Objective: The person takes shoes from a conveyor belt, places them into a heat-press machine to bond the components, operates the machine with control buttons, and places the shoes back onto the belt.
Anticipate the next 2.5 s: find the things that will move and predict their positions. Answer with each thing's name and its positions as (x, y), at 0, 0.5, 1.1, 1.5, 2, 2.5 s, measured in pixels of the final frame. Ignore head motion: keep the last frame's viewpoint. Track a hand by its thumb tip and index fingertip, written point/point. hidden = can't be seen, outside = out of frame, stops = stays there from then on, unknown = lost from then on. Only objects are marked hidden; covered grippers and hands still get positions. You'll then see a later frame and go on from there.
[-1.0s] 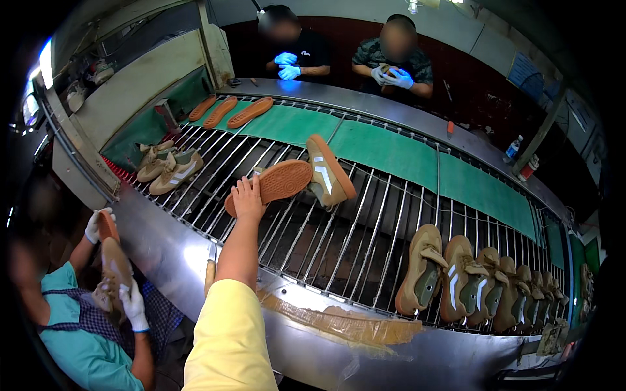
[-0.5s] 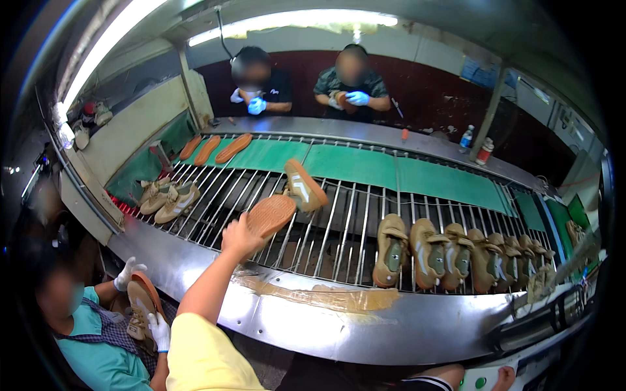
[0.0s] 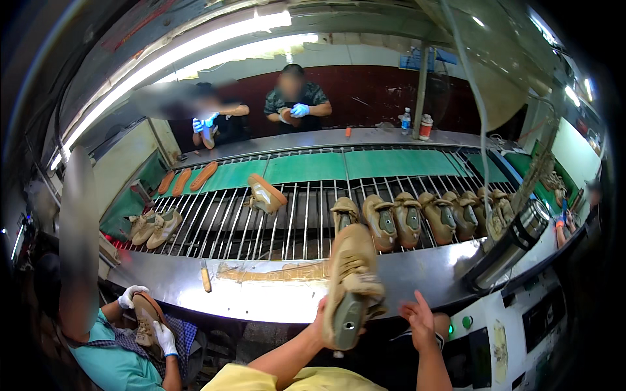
tan sneaker with gum sole: (351, 284) (455, 334) (465, 337) (483, 336) (475, 340) (469, 346)
left hand: (327, 295)/(361, 301) (405, 332)/(413, 315) (437, 346)/(452, 322) (455, 346)/(463, 340) (451, 338)/(461, 331) (447, 321)/(445, 322)
right hand: (414, 318)/(414, 295) (470, 346)/(456, 328) (469, 356)/(466, 332) (483, 354)/(479, 331) (477, 354)/(473, 334) (480, 359)/(463, 337)

